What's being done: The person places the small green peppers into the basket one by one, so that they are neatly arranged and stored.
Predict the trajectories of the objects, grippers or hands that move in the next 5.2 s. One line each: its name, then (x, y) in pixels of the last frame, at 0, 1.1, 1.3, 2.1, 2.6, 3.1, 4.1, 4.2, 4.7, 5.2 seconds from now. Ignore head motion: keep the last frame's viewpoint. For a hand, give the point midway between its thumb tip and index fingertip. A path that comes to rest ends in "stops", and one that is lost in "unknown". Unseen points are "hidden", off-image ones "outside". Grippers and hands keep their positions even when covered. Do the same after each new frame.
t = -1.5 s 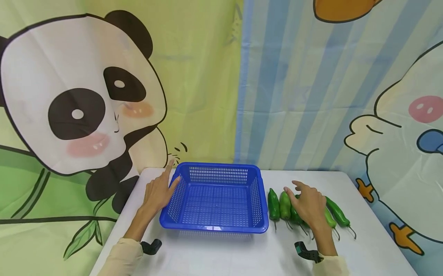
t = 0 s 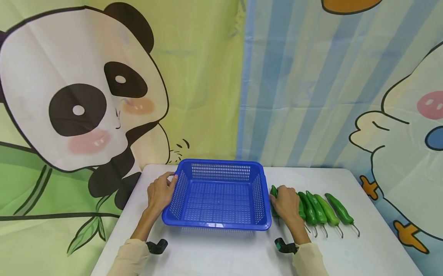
dark green pepper: (274, 201) (274, 197) (276, 195) (281, 195) (283, 194) (282, 193) (276, 192) (275, 191) (272, 190) (271, 191)
right hand: (273, 198) (274, 187) (276, 186) (281, 187) (283, 185) (282, 184) (277, 182) (276, 181) (272, 180) (271, 180)

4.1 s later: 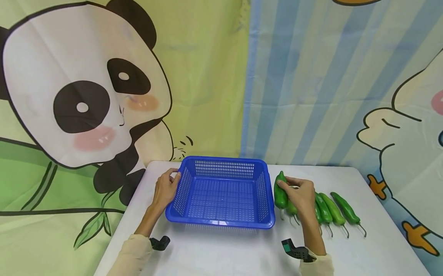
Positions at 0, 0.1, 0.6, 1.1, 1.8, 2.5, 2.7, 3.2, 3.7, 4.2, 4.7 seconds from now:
dark green pepper: (280, 191) (279, 190) (276, 189) (275, 190) (270, 190) (261, 190) (260, 191) (255, 191) (249, 192) (243, 190) (236, 190)
right hand: (281, 181) (280, 180) (276, 178) (275, 178) (270, 179) (262, 179) (261, 180) (255, 180) (250, 181) (244, 179) (237, 179)

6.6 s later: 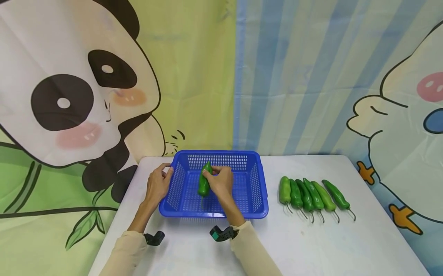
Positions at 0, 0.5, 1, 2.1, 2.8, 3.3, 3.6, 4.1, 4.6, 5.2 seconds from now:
dark green pepper: (205, 180) (200, 180) (193, 183) (189, 184) (187, 186) stops
right hand: (204, 170) (198, 171) (193, 174) (190, 178) (189, 180) (188, 183) (188, 183) (188, 184) (187, 185) (191, 181)

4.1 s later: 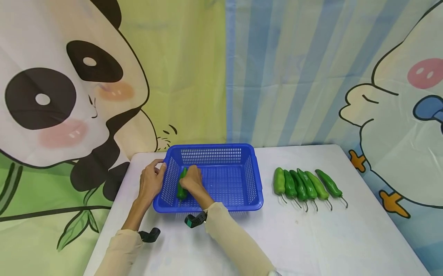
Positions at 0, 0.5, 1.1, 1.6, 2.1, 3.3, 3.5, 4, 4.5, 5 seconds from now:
right hand: (182, 180) (182, 181) (186, 177) (194, 165) (206, 155) (265, 156) (273, 159) (278, 175) (277, 180) (277, 178)

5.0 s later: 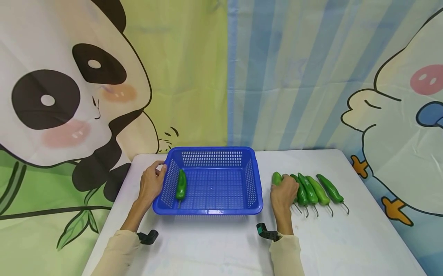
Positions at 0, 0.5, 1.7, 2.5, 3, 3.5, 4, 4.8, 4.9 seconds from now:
plump light green pepper: (276, 182) (273, 183) (272, 182) (273, 176) (272, 172) (271, 169) (266, 165) (247, 166) (246, 166)
right hand: (277, 182) (274, 182) (273, 178) (275, 172) (276, 168) (275, 164) (269, 162) (250, 162) (248, 162)

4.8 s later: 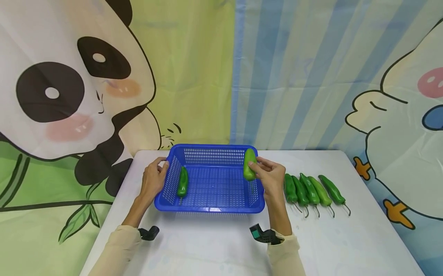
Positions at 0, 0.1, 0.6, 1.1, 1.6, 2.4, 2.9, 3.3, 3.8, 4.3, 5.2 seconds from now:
plump light green pepper: (250, 165) (248, 164) (240, 165) (232, 166) (225, 169) (214, 172) (209, 175) (207, 175) (203, 176) (198, 179) (196, 182)
right hand: (252, 161) (251, 161) (243, 161) (234, 162) (227, 165) (215, 168) (209, 171) (207, 172) (202, 172) (198, 175) (194, 182)

